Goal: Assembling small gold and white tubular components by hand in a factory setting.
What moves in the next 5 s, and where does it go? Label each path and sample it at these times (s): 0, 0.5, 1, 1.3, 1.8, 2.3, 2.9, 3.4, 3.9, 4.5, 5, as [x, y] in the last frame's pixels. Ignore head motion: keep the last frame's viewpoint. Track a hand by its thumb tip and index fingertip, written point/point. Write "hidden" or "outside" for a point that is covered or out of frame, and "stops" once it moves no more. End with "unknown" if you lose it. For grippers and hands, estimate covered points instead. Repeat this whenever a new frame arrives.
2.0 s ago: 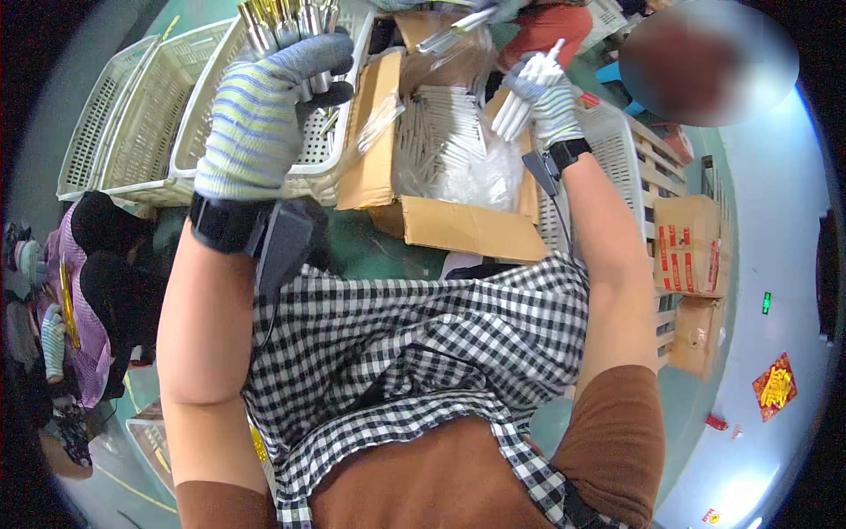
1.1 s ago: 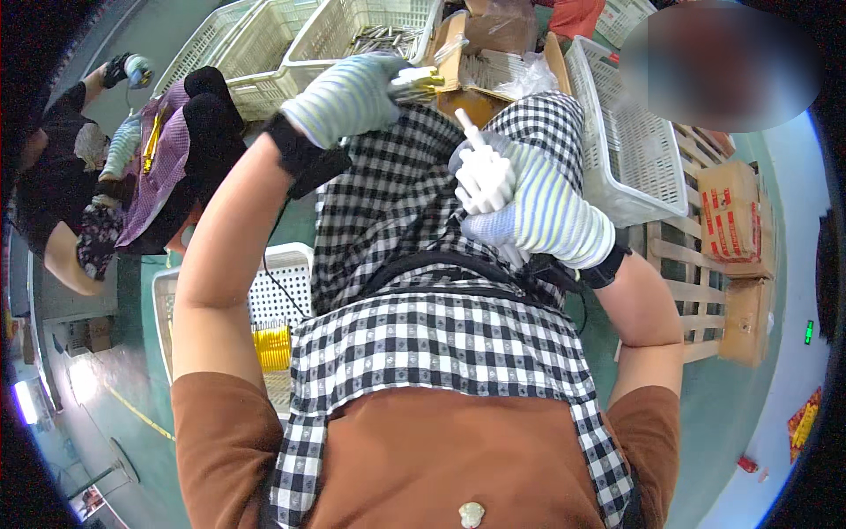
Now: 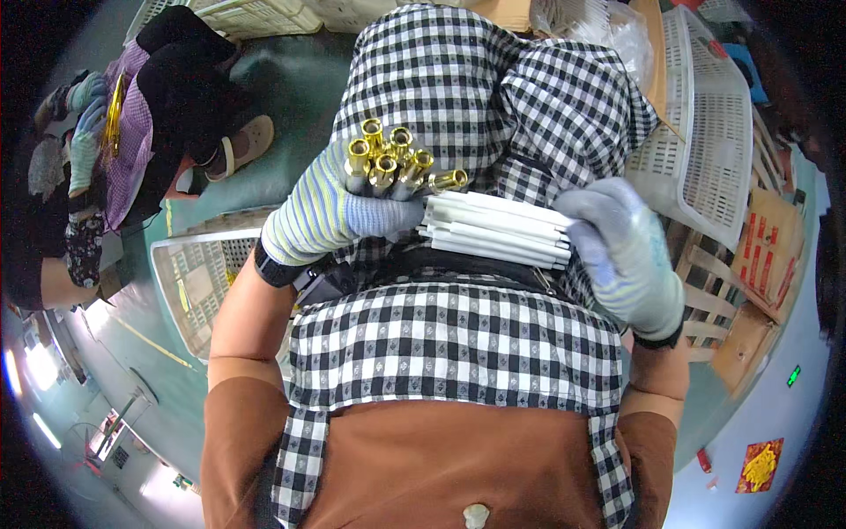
bunch of gold-tipped metal tubes: [390, 161] [408, 193] [430, 246] [337, 146] [359, 177] [388, 197] [414, 253] [404, 268] [424, 290] [344, 162] [380, 169]
white tube with metal cap: hidden [560, 232] [496, 227] [492, 147] stops
white tube with metal cap: hidden hidden hidden hidden hidden [629, 248] [595, 267] [546, 247] [495, 252] [485, 160] [486, 156]
left hand: [412, 217]/[424, 178] [414, 229]/[428, 194] [418, 242]/[433, 201] [366, 152]/[363, 113] [391, 211]/[394, 166] [408, 231]/[418, 196] [422, 252]/[447, 218] [404, 270]/[430, 224] [396, 265]/[435, 226] [377, 181]/[362, 140] [406, 199]/[408, 159]
right hand: [571, 227]/[564, 205] [606, 261]/[600, 227] [543, 259]/[543, 237] [551, 174]/[554, 156] [522, 243]/[526, 214] [605, 248]/[599, 231] [651, 254]/[580, 271] [664, 262]/[598, 240] [548, 274]/[550, 256] [550, 192]/[557, 172] [536, 236]/[536, 205]

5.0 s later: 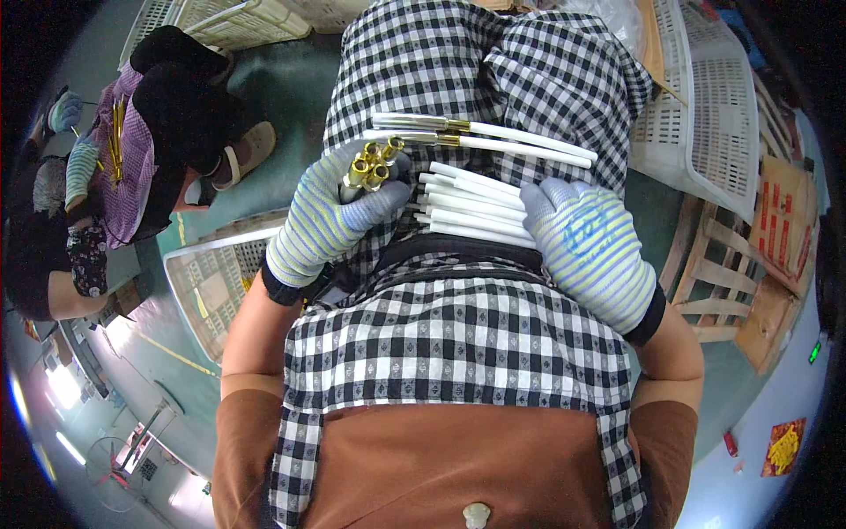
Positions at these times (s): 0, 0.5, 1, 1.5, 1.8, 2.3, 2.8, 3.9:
bunch of gold-tipped metal tubes: [371, 167] [386, 205] [393, 220] [411, 227] [305, 159] [388, 205] [433, 262] [395, 253]
white tube with metal cap: hidden [516, 212] [507, 226] [488, 208] [484, 160] [490, 157] stops
white tube with metal cap: hidden hidden hidden hidden hidden [488, 186] [566, 254] [502, 241]
left hand: [400, 194]/[400, 153] [406, 225]/[413, 185] [401, 230]/[413, 197] [399, 219]/[418, 180] [338, 158]/[332, 124] [400, 213]/[411, 170] [440, 304]/[459, 250] [406, 260]/[423, 209]
right hand: [540, 221]/[538, 188] [571, 239]/[559, 201] [585, 255]/[573, 223] [550, 229]/[548, 215] [559, 178]/[561, 158] [532, 207]/[522, 180] [543, 264]/[541, 247] [594, 260]/[590, 232]

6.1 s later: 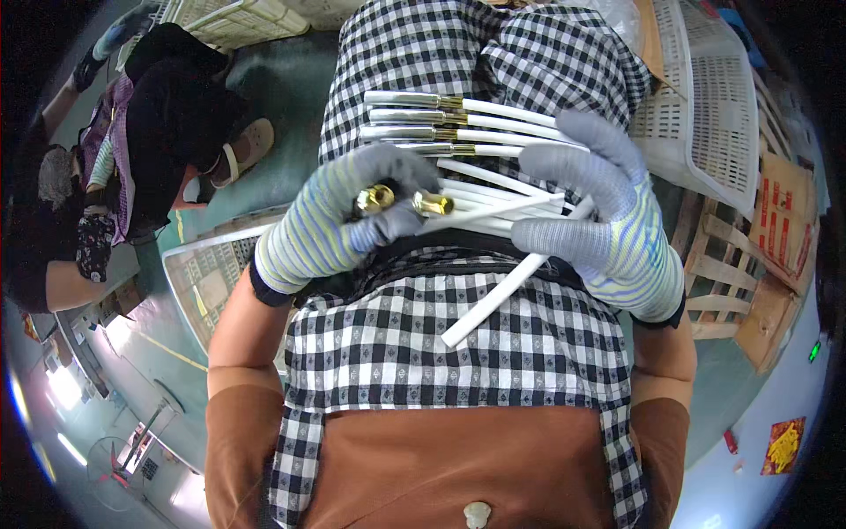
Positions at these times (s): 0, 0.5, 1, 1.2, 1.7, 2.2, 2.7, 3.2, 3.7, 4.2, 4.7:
bunch of gold-tipped metal tubes: [399, 201] [430, 184] [449, 182] [430, 185] [429, 229] [424, 230] [429, 240] [408, 199] [335, 78] [514, 146] [382, 93]
white tube with metal cap: [516, 278] [505, 202] [576, 137] [637, 117] [509, 221] [504, 222] [491, 234] [497, 219] [587, 181] [606, 131] [629, 131]
left hand: [422, 225]/[422, 195] [468, 246]/[457, 211] [500, 233]/[479, 197] [465, 213]/[460, 176] [449, 240]/[430, 196] [428, 236]/[419, 197] [405, 232]/[404, 209] [444, 225]/[430, 203] [342, 106]/[348, 69] [525, 160]/[559, 118] [444, 112]/[457, 76]
right hand: [538, 245]/[525, 217] [518, 183]/[512, 150] [495, 186]/[473, 152] [603, 174]/[584, 140] [568, 236]/[550, 191] [568, 239]/[556, 200] [523, 246]/[526, 237] [570, 232]/[559, 197] [623, 203]/[618, 171] [583, 167]/[579, 139] [608, 132]/[614, 128]

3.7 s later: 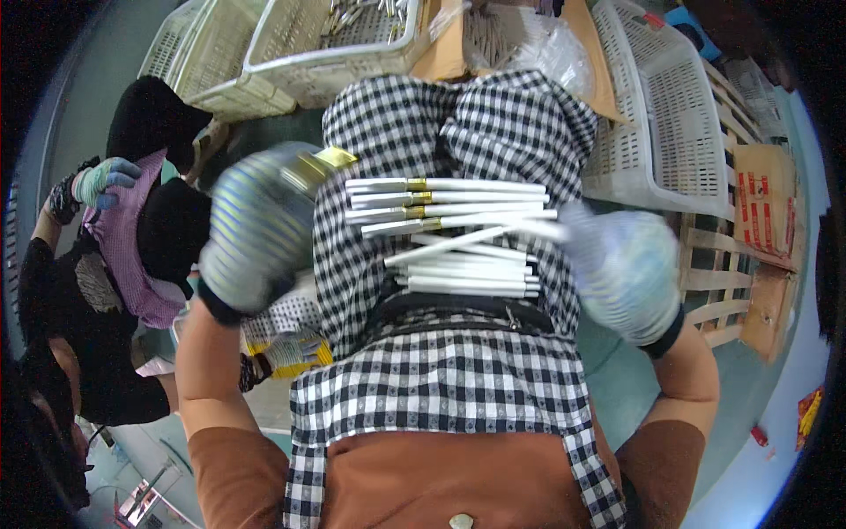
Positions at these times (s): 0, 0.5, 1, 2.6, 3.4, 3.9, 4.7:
bunch of gold-tipped metal tubes: [317, 167] [470, 211] [353, 182] hidden hidden hidden hidden
white tube with metal cap: [449, 197] [449, 197] [449, 197] [449, 197] [449, 197] [460, 184] [595, 160]
white tube with metal cap: [444, 210] [444, 210] [444, 210] [444, 210] [444, 210] [460, 196] [603, 168]
white tube with metal cap: [459, 221] [459, 221] [459, 221] [459, 221] [459, 221] [464, 203] [609, 177]
white tube with metal cap: [447, 185] [447, 185] [447, 185] [447, 185] [447, 185] [464, 174] [585, 153]
white tube with metal cap: [542, 229] [552, 180] [598, 168] [473, 288] [462, 215] [464, 211] [619, 183]
left hand: [325, 191]/[327, 159] [481, 221]/[507, 178] [405, 192]/[415, 157] [428, 302]/[427, 278] [409, 240]/[418, 218] [419, 218]/[438, 162] [551, 253]/[546, 220]
right hand: [579, 242]/[569, 214] [533, 218]/[529, 193] [577, 174]/[583, 169] [513, 294]/[509, 268] [484, 258]/[488, 238] [483, 244]/[487, 216] [623, 175]/[565, 136]

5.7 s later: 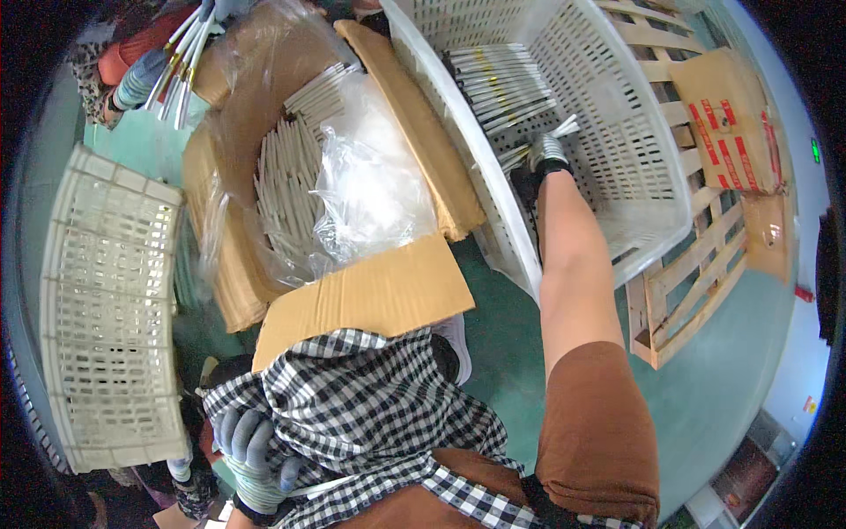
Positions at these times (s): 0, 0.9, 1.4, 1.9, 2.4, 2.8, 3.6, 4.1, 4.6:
white tube with metal cap: [531, 147] [498, 136] hidden hidden hidden hidden hidden hidden hidden
white tube with metal cap: [534, 151] [501, 139] hidden hidden hidden hidden hidden hidden hidden
white tube with metal cap: [537, 153] [503, 143] hidden hidden hidden hidden hidden hidden hidden
white tube with metal cap: [529, 144] [496, 132] hidden hidden hidden hidden hidden hidden hidden
white tube with metal cap: [539, 155] [506, 145] hidden hidden hidden hidden hidden hidden hidden
left hand: [301, 459]/[264, 426] [295, 470]/[259, 434] [285, 458]/[259, 433] [282, 458]/[258, 437] [298, 465]/[265, 434] [339, 445]/[316, 404] [345, 446]/[322, 406] [232, 311]/[220, 294] [259, 229]/[237, 241]
right hand: [523, 153]/[524, 147] [497, 141]/[500, 146] [491, 122]/[513, 111] [485, 121]/[514, 115] [500, 148]/[527, 132] [395, 187]/[411, 159] [515, 181]/[526, 155] [590, 139]/[599, 110] [519, 421]/[585, 369]

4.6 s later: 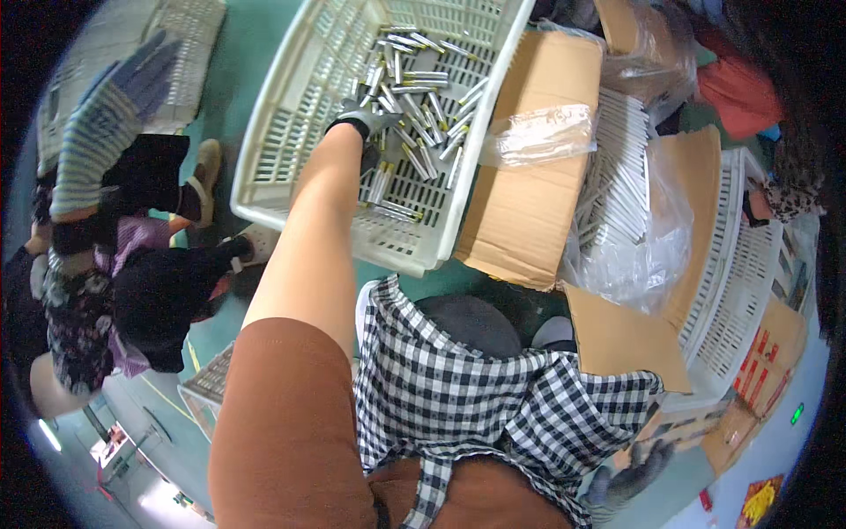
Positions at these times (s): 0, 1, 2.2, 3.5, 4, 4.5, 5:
bunch of gold-tipped metal tubes: hidden [392, 178] [365, 102] [412, 439] [417, 449] [432, 395] [433, 435]
small handful of white tubes: hidden hidden hidden [523, 379] [599, 432] [542, 385] [602, 454]
left hand: [405, 122]/[359, 113] [400, 203]/[391, 171] [391, 101]/[393, 83] [420, 455]/[445, 400] [432, 473]/[446, 435] [446, 424]/[456, 380] [439, 452]/[453, 427]

